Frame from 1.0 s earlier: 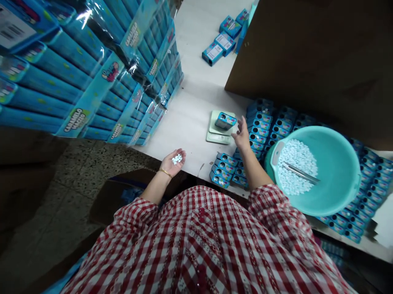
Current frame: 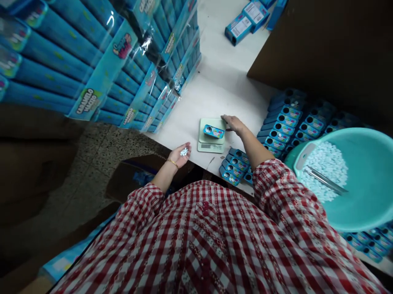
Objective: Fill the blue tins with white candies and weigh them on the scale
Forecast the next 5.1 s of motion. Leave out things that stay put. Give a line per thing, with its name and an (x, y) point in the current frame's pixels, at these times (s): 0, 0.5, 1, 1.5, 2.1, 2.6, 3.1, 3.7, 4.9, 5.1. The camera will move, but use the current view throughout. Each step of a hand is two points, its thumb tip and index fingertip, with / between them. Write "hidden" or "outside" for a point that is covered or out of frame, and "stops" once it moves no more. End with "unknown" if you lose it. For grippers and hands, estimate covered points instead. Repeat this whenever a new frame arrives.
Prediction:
blue candy tin: (214, 132) (214, 132) (214, 132) (214, 132) (214, 132) (213, 121) (227, 79) stops
blue candy tin: (238, 158) (238, 158) (238, 158) (238, 158) (238, 158) (238, 158) (238, 158) (229, 141) (208, 135) (208, 135)
handful of white candies: (184, 152) (192, 172) (193, 173) (193, 154) (195, 173) (187, 172) (179, 169) (185, 166) (186, 165) (192, 172)
left hand: (186, 145)/(189, 143) (196, 162)/(203, 159) (199, 163)/(202, 162) (192, 147)/(198, 144) (198, 166)/(200, 167) (192, 168)/(193, 164) (183, 165)/(184, 160) (189, 162)/(191, 159) (188, 159)/(191, 155) (195, 162)/(197, 162)
right hand: (222, 114)/(221, 118) (196, 175)/(191, 172) (198, 174)/(194, 173) (207, 133)/(206, 132) (214, 161)/(210, 155) (217, 123)/(215, 114) (236, 91)/(240, 77) (235, 140)/(236, 142) (208, 156)/(206, 148) (196, 172)/(190, 165)

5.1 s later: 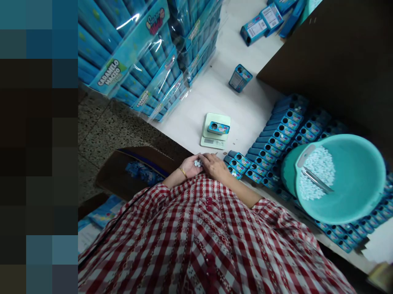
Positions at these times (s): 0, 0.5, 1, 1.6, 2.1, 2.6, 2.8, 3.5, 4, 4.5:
blue candy tin: (218, 128) (218, 129) (212, 133) (220, 134) (230, 117) (235, 84) stops
blue candy tin: (241, 159) (241, 159) (241, 159) (241, 159) (241, 159) (241, 159) (241, 159) (215, 128) (218, 130) (218, 130)
handful of white candies: (198, 163) (196, 152) (200, 139) (203, 139) (201, 139) (185, 148) (190, 149) (187, 156) (183, 152) (186, 153)
left hand: (201, 155)/(203, 154) (196, 143)/(201, 144) (198, 130)/(203, 129) (204, 130)/(209, 130) (201, 131)/(205, 129) (186, 140)/(188, 139) (191, 141)/(195, 139) (187, 149)/(190, 147) (183, 146)/(186, 145) (187, 147)/(190, 143)
right hand: (203, 163)/(197, 157) (222, 135)/(224, 122) (218, 140)/(213, 129) (222, 143)/(216, 132) (235, 120)/(238, 112) (245, 101)/(247, 90) (242, 146)/(242, 141) (219, 125)/(218, 125) (248, 140)/(246, 136) (227, 137)/(230, 125)

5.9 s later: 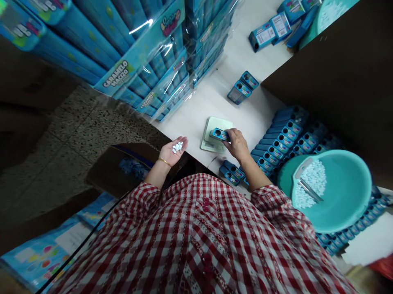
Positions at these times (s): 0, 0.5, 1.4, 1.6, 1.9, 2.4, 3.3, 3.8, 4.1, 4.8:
blue candy tin: (220, 135) (233, 99) stops
blue candy tin: (234, 170) (234, 170) (216, 135) (221, 137) stops
handful of white candies: (177, 147) (176, 146) (183, 158) (179, 156) (180, 154) (185, 155) (208, 142) (205, 138) hidden hidden
left hand: (178, 141)/(181, 137) (176, 141)/(179, 137) (184, 151)/(188, 146) (181, 150)/(184, 146) (181, 148)/(184, 143) (185, 149)/(189, 144) (211, 134)/(216, 130) (204, 133)/(208, 129) (190, 159)/(191, 160) (186, 177)/(186, 178)
right hand: (224, 141)/(225, 131) (243, 113)/(243, 103) (221, 133)/(220, 135) (229, 133)/(229, 128) (249, 143)/(247, 140) (243, 144)/(241, 139) (215, 140)/(209, 139) (230, 140)/(224, 135) (212, 164)/(209, 163) (206, 173)/(203, 172)

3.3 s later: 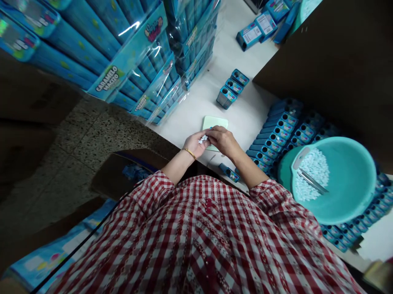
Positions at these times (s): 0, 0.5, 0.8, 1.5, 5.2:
left hand: (206, 131)/(210, 127) (199, 131)/(202, 126) (189, 159)/(190, 159) (186, 177)/(187, 179) unknown
right hand: (210, 137)/(204, 136) (224, 135)/(219, 132) (210, 161)/(207, 160) (204, 171)/(202, 170) (183, 169)/(180, 167)

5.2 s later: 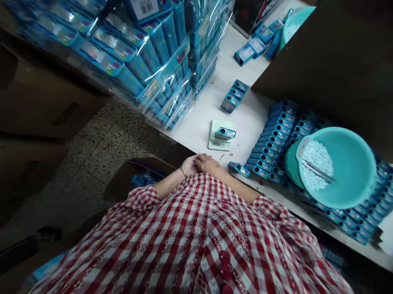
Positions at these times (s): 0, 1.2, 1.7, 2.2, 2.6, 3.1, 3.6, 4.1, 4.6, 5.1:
handful of white candies: hidden (207, 152) (208, 154) (208, 157) (201, 158) (198, 156) (197, 152) (198, 152) (208, 138) (211, 139)
right hand: (199, 164)/(196, 163) (225, 139)/(219, 135) (214, 163)/(209, 161) (227, 133)/(223, 131) (246, 142)/(242, 142) (226, 138)/(228, 126) (228, 139)/(228, 128) (227, 137)/(226, 130) (225, 138)/(220, 129) (229, 141)/(223, 132)

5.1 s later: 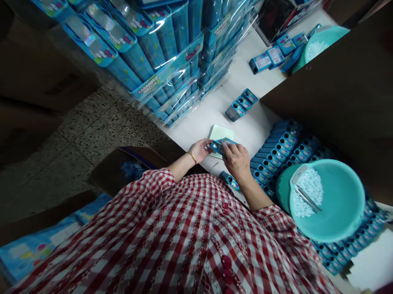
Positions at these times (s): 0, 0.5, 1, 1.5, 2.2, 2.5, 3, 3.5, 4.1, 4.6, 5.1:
blue candy tin: (222, 147) (227, 139) (225, 139) (225, 139) (232, 118) stops
blue candy tin: (230, 180) (230, 180) (230, 180) (230, 180) (230, 180) (229, 180) (223, 142) (224, 140) (222, 140) stops
handful of white candies: (207, 147) (200, 147) (186, 151) (186, 152) (180, 149) (188, 148) (190, 152) (187, 153) (187, 155) (208, 151) (199, 147)
left hand: (206, 139)/(212, 140) (200, 143)/(204, 142) (186, 146)/(188, 144) (186, 147)/(188, 145) (179, 144)/(181, 142) (188, 145)/(191, 142) (190, 148)/(192, 146) (187, 149)/(189, 147) (187, 151)/(189, 149) (209, 145)/(212, 145) (199, 141)/(204, 140)
right hand: (225, 154)/(221, 143) (228, 143)/(230, 136) (251, 141)/(255, 136) (231, 143)/(239, 132) (235, 123)/(236, 115) (231, 182)/(234, 173) (224, 149)/(225, 141) (238, 151)/(235, 147) (228, 144)/(226, 139) (219, 144)/(216, 143) (223, 146)/(223, 138)

